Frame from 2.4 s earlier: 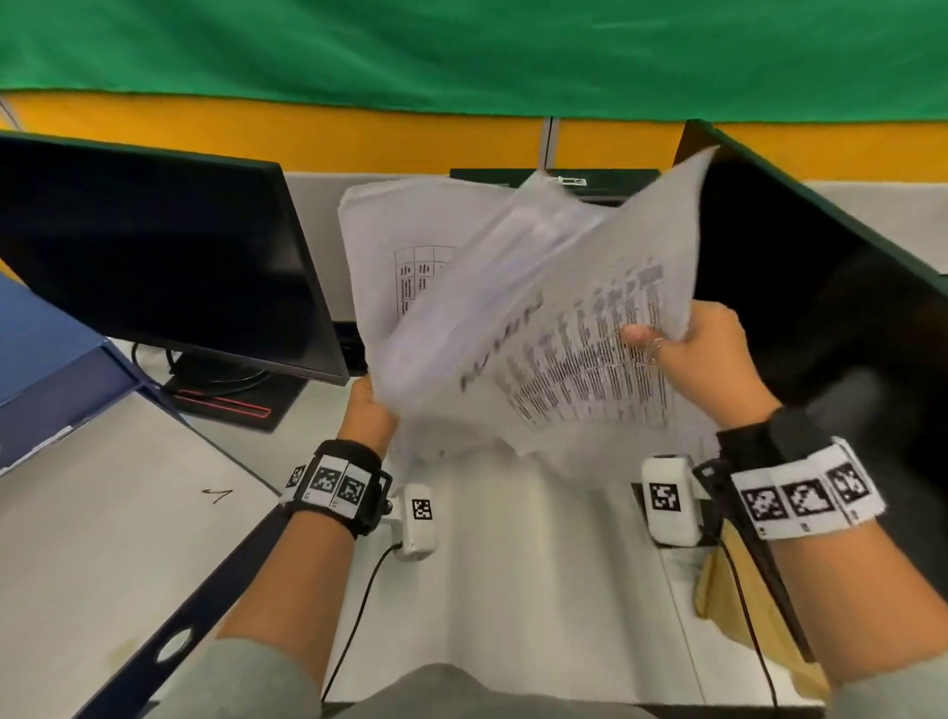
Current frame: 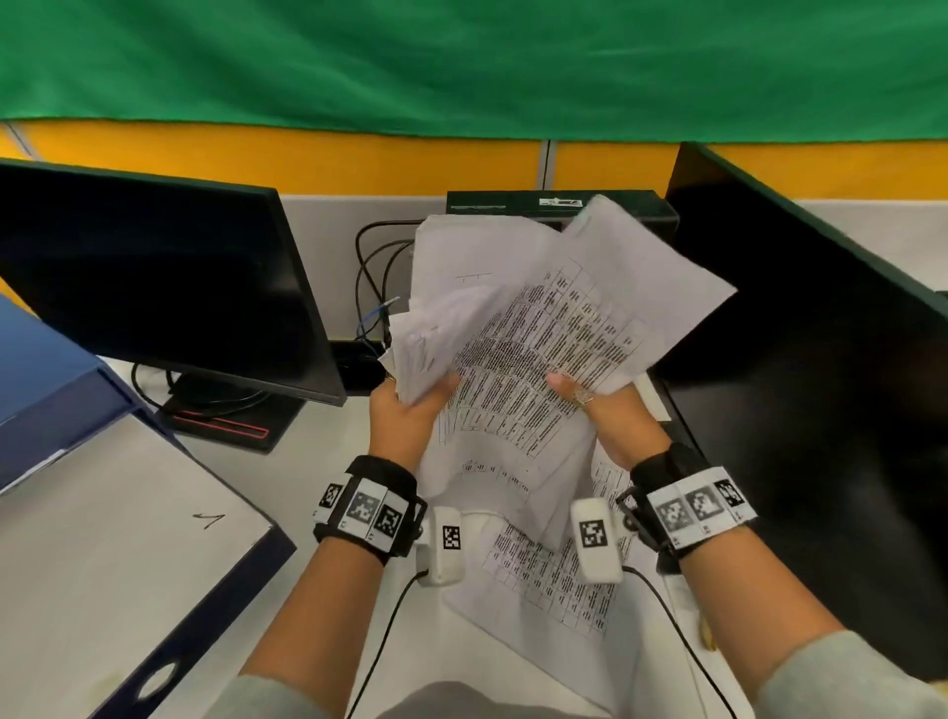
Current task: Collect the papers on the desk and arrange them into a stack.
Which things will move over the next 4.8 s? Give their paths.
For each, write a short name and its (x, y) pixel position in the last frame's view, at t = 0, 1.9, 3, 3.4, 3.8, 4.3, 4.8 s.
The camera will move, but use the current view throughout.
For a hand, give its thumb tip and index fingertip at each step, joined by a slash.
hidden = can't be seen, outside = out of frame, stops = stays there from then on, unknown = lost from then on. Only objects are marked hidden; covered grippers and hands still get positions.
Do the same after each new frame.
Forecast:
thick stack of printed papers: (526, 356) hidden (519, 388) (457, 363) (431, 369) (429, 373) (389, 349)
single printed sheet: (548, 586) (548, 586) (548, 586) (564, 561) (568, 537) (598, 500) (518, 459)

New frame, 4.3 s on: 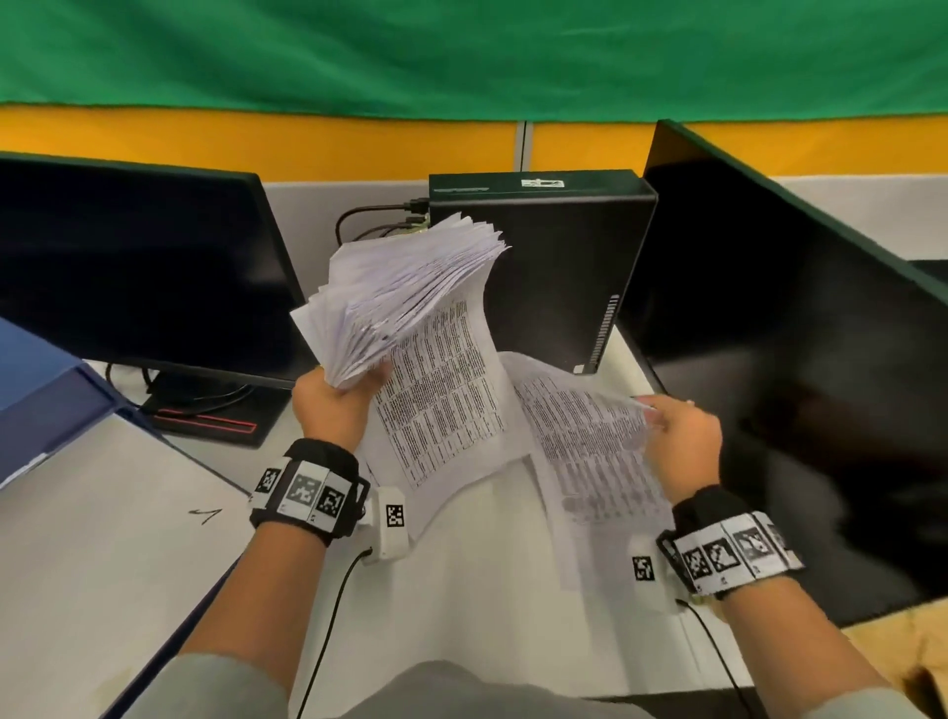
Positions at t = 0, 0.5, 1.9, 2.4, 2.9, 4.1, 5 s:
thick stack of printed papers: (422, 356) (382, 334) (486, 389) (478, 384) (479, 390) (496, 395) (486, 372)
single printed sheet: (595, 467) (530, 424) hidden hidden hidden hidden hidden
left hand: (391, 363)/(375, 364) (379, 373)/(369, 374) (434, 398)/(414, 349) (437, 395)/(385, 326) (420, 378)/(401, 342) (499, 374)/(475, 236) (398, 333)/(380, 327)
right hand: (653, 419)/(633, 411) (592, 343)/(590, 323) (541, 398)/(539, 354) (559, 291)/(575, 281) (583, 292)/(573, 276) (530, 388)/(523, 348) (600, 406)/(610, 369)

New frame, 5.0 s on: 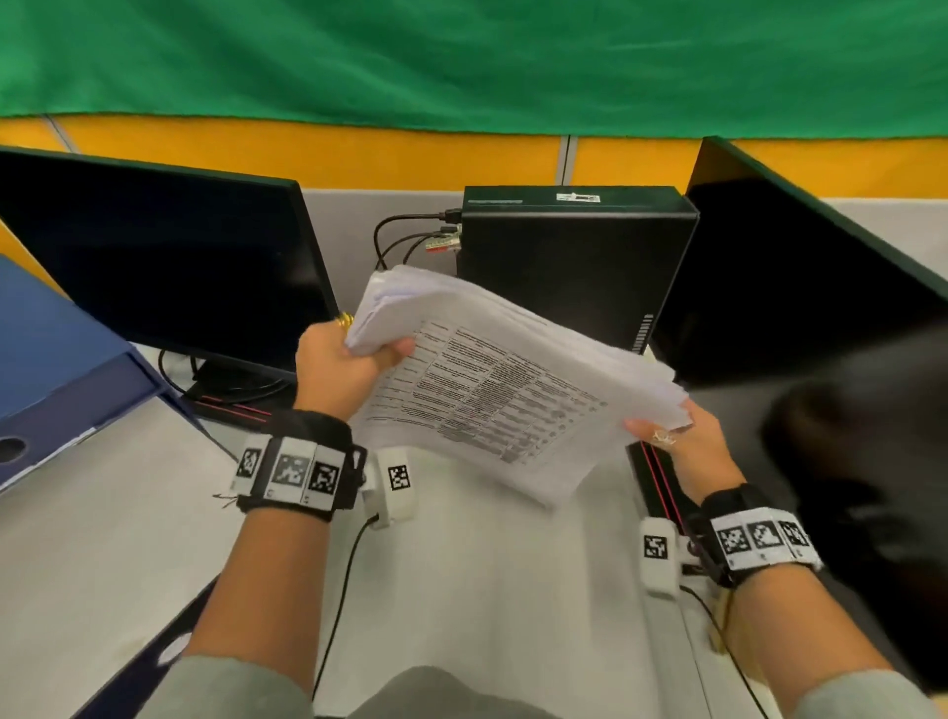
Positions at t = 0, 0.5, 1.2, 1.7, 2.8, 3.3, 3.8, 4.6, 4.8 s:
thick stack of printed papers: (504, 385) (510, 413) (518, 436) (518, 422) (538, 399) (522, 402) (504, 406) (502, 440) (500, 439)
left hand: (417, 341)/(400, 334) (414, 422)/(402, 397) (428, 453)/(414, 426) (428, 442)/(412, 420) (456, 359)/(429, 379) unknown
right hand: (621, 429)/(635, 392) (605, 427)/(614, 397) (656, 424)/(646, 428) (669, 375)/(656, 364) (600, 504)/(597, 478) unknown

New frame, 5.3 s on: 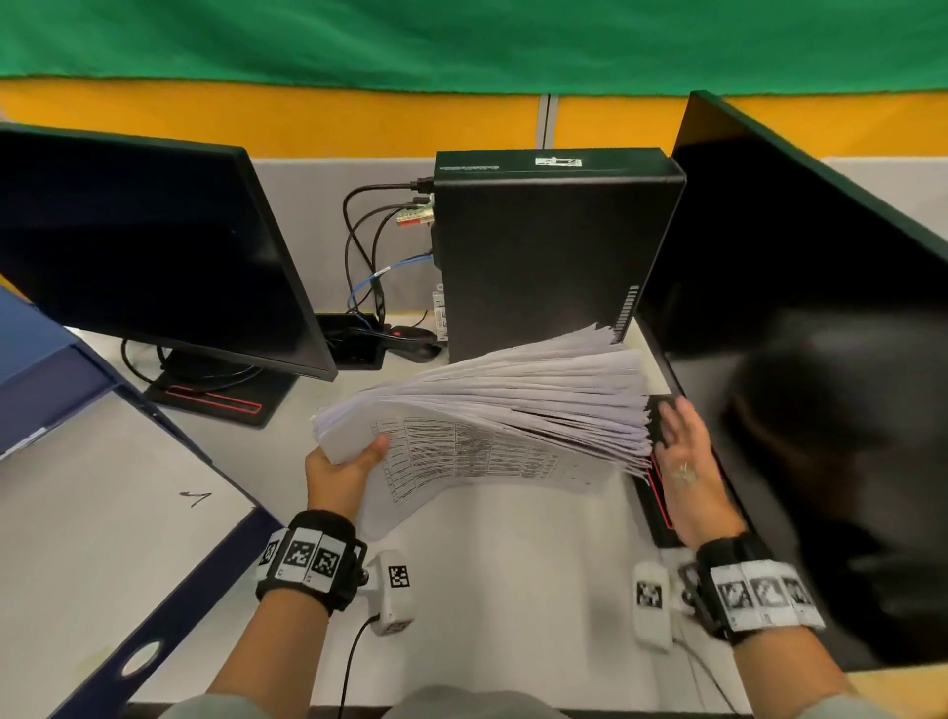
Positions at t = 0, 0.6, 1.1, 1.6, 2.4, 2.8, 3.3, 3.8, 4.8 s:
thick stack of printed papers: (489, 420) (496, 453) (492, 399) (501, 431) (519, 402) (478, 365) (495, 381) (501, 394) (506, 402)
left hand: (389, 436)/(375, 421) (384, 477)/(389, 464) (394, 434)/(370, 397) (409, 451)/(385, 414) (463, 354)/(480, 331) (408, 354)/(392, 317) (392, 345)/(351, 324) (436, 358)/(380, 323) (436, 377)/(413, 329)
right hand: (635, 432)/(672, 393) (594, 384)/(609, 367) (586, 413)/(598, 380) (595, 424)/(603, 410) (548, 335)/(557, 371) (566, 345)/(612, 273) (551, 366)/(565, 335) (564, 414)/(553, 359) (600, 398)/(618, 372)

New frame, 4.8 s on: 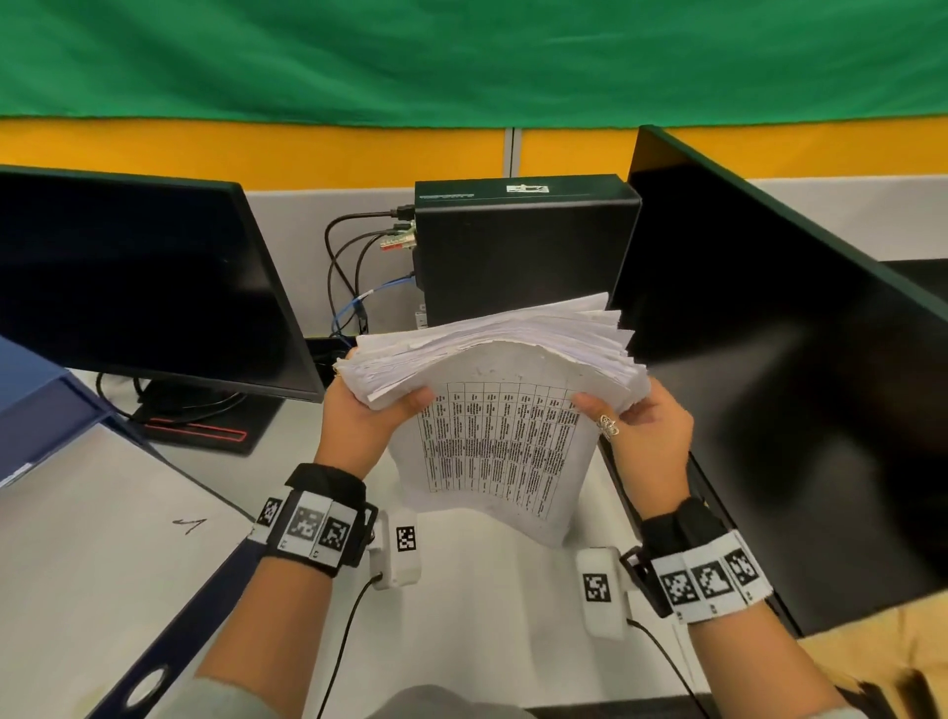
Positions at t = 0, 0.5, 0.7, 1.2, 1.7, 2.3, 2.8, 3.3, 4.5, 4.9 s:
thick stack of printed papers: (496, 408) (502, 415) (501, 414) (502, 409) (501, 408) (499, 407) (496, 402) (501, 410) (506, 411) (505, 345)
left hand: (430, 387)/(404, 345) (440, 398)/(428, 353) (431, 393)/(421, 354) (433, 389)/(421, 353) (432, 400)/(422, 357) (433, 392)/(423, 352) (431, 395)/(424, 352) (452, 398)/(432, 362) (453, 402)/(376, 340) (446, 349)/(395, 309)
right hand: (581, 399)/(596, 374) (559, 422)/(555, 369) (616, 403)/(636, 372) (602, 394)/(636, 356) (588, 403)/(626, 363) (588, 388)/(649, 351) (581, 401)/(576, 360) (566, 416)/(625, 320) (562, 419)/(598, 387) (549, 352)/(553, 287)

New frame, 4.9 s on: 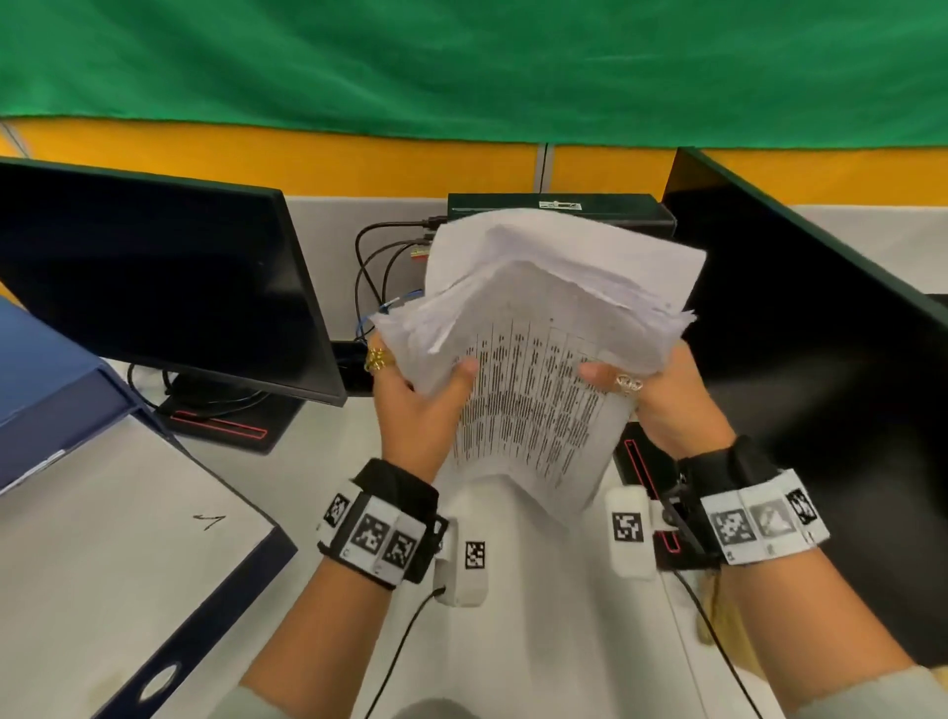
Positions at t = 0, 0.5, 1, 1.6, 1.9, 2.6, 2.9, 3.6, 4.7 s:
thick stack of printed papers: (533, 363) (539, 411) (540, 403) (539, 410) (528, 420) (530, 406) stops
left hand: (473, 363)/(424, 321) (476, 403)/(473, 359) (480, 372)/(461, 315) (492, 419)/(475, 376) (486, 420)/(447, 366) (444, 392)/(415, 372) (440, 380)/(419, 356) (454, 371)/(440, 354) (469, 384)/(392, 302)
right hand: (578, 373)/(586, 308) (610, 425)/(591, 365) (598, 379)/(615, 349) (568, 413)/(583, 373) (578, 445)/(588, 392) (583, 406)/(585, 359) (579, 410)/(581, 363) (590, 403)/(582, 360) (593, 408)/(580, 364)

